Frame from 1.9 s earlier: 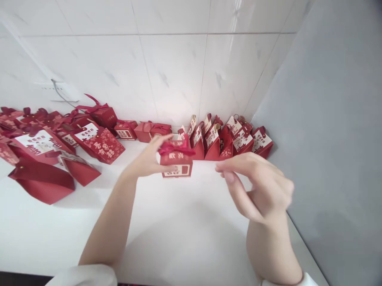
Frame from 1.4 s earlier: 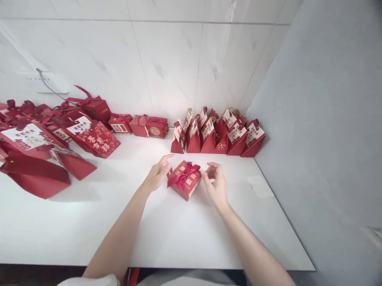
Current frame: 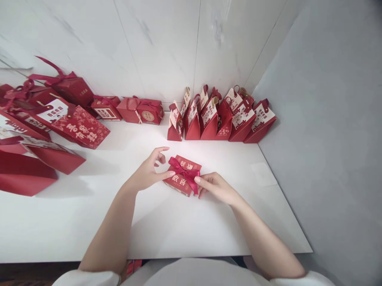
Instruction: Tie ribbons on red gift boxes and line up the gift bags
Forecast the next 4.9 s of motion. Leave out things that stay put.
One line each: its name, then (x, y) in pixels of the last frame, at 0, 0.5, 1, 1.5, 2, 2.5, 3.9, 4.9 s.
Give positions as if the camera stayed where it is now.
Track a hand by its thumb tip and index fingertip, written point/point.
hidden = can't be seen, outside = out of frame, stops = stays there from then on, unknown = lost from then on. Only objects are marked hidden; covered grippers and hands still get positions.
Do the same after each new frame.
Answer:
left hand: (173, 171)/(171, 151) (187, 168)/(180, 151) (187, 169)/(181, 154) (188, 169)/(182, 154) (177, 161)/(179, 160) (181, 169)/(175, 171) (190, 169)/(188, 166) (191, 171)/(188, 171)
right hand: (194, 180)/(197, 193) (196, 181)/(198, 188) (197, 184)/(199, 190) (199, 187)/(202, 192) (209, 171)/(211, 179) (207, 175)/(210, 180) (201, 202)/(194, 207) (200, 183)/(192, 167)

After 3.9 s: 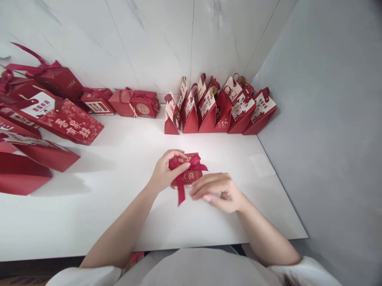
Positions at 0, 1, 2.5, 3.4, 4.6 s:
red gift box with satin bow and double-happiness label: (186, 170) (187, 170) (191, 174) (191, 175) (198, 170)
left hand: (188, 163)/(186, 160) (189, 165)/(186, 165) (191, 171)/(189, 173) (191, 172)/(189, 173) (183, 164)/(185, 164)
right hand: (200, 196)/(192, 202) (198, 177)/(190, 161) (196, 165)/(198, 170) (195, 157)/(194, 163) (177, 182)/(179, 174)

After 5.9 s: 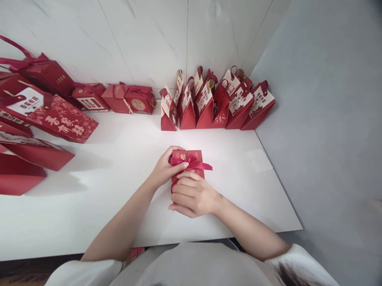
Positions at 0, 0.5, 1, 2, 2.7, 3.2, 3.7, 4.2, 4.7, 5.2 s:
red gift box with satin bow and double-happiness label: (188, 165) (188, 167) (186, 164) (187, 163) (184, 165) (185, 164) (187, 162) (188, 151) (185, 147) (185, 148)
left hand: (189, 163)/(185, 152) (188, 164)/(187, 162) (184, 162)/(184, 161) (183, 162)/(182, 162) (175, 155)/(174, 149) (174, 190)/(178, 153) (181, 174)/(178, 144) (178, 172)/(174, 140) (171, 151)/(176, 143) (171, 150)/(176, 144)
right hand: (170, 207)/(173, 203) (198, 166)/(193, 161) (197, 171)/(191, 159) (197, 165)/(189, 151) (199, 160)/(190, 154) (199, 188)/(196, 145) (198, 169)/(196, 140) (196, 170)/(197, 139) (197, 153)/(189, 144) (197, 154)/(189, 144)

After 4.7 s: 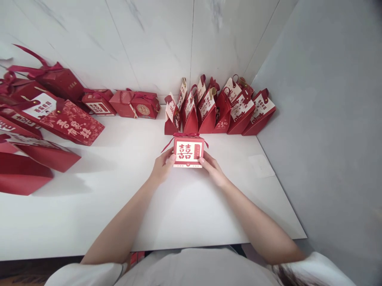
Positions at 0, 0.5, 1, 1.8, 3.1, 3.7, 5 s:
right hand: (200, 157)/(193, 148) (200, 158)/(192, 149) (197, 162)/(198, 145) (196, 162)/(210, 141) (205, 164)/(204, 141) (196, 163)/(215, 139) (205, 157)/(207, 141)

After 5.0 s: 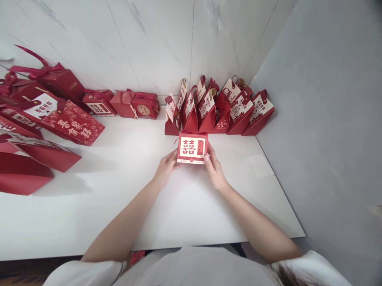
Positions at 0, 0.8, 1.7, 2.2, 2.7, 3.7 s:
red gift box with satin bow and double-happiness label: (192, 148) (185, 147) (179, 148) (170, 148) (180, 149) (166, 167)
left hand: (176, 152)/(183, 147) (171, 150)/(187, 152) (166, 147)/(192, 153) (162, 148)/(184, 148) (185, 169)/(172, 141) (146, 143)/(145, 132)
right hand: (204, 156)/(207, 141) (197, 165)/(199, 145) (195, 168)/(193, 149) (194, 175)/(188, 156) (207, 159)/(201, 144) (210, 156)/(194, 167)

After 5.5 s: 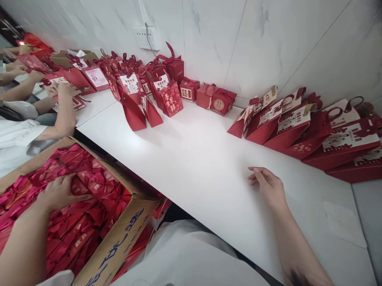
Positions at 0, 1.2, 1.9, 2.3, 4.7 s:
red gift box with round gold emblem and cord handle: (221, 102) (221, 102) (221, 95) (220, 96) (219, 154)

